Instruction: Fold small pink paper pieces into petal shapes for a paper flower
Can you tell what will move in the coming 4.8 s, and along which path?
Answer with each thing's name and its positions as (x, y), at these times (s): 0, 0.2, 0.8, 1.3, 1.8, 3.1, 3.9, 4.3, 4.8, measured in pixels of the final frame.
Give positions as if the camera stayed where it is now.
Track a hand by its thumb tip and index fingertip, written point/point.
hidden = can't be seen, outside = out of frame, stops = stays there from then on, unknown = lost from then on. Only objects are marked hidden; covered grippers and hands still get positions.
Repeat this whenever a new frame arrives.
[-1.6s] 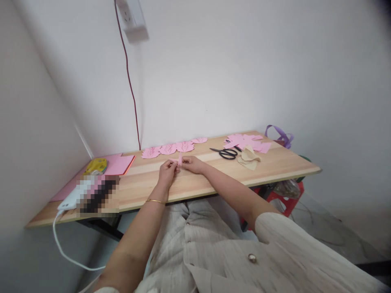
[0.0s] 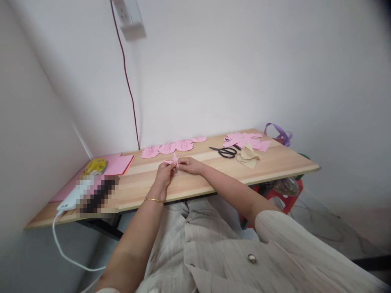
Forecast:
right hand: (177, 167)/(179, 170) (177, 167)/(179, 170) (178, 163)/(180, 163) (178, 164)/(181, 163) (179, 160)/(181, 163) (179, 164)/(180, 163) (179, 163)/(181, 163) (179, 164)/(180, 162) (180, 158)/(182, 158)

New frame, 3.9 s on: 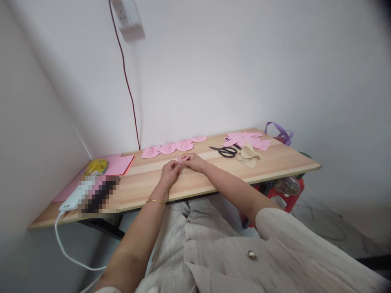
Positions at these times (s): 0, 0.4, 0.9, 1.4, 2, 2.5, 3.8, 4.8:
right hand: (180, 163)/(181, 163) (180, 164)/(180, 162) (180, 158)/(182, 158) (178, 162)/(178, 162) (179, 162)/(179, 162) (180, 162)/(180, 162) (181, 163)/(181, 164) (185, 156)/(185, 155)

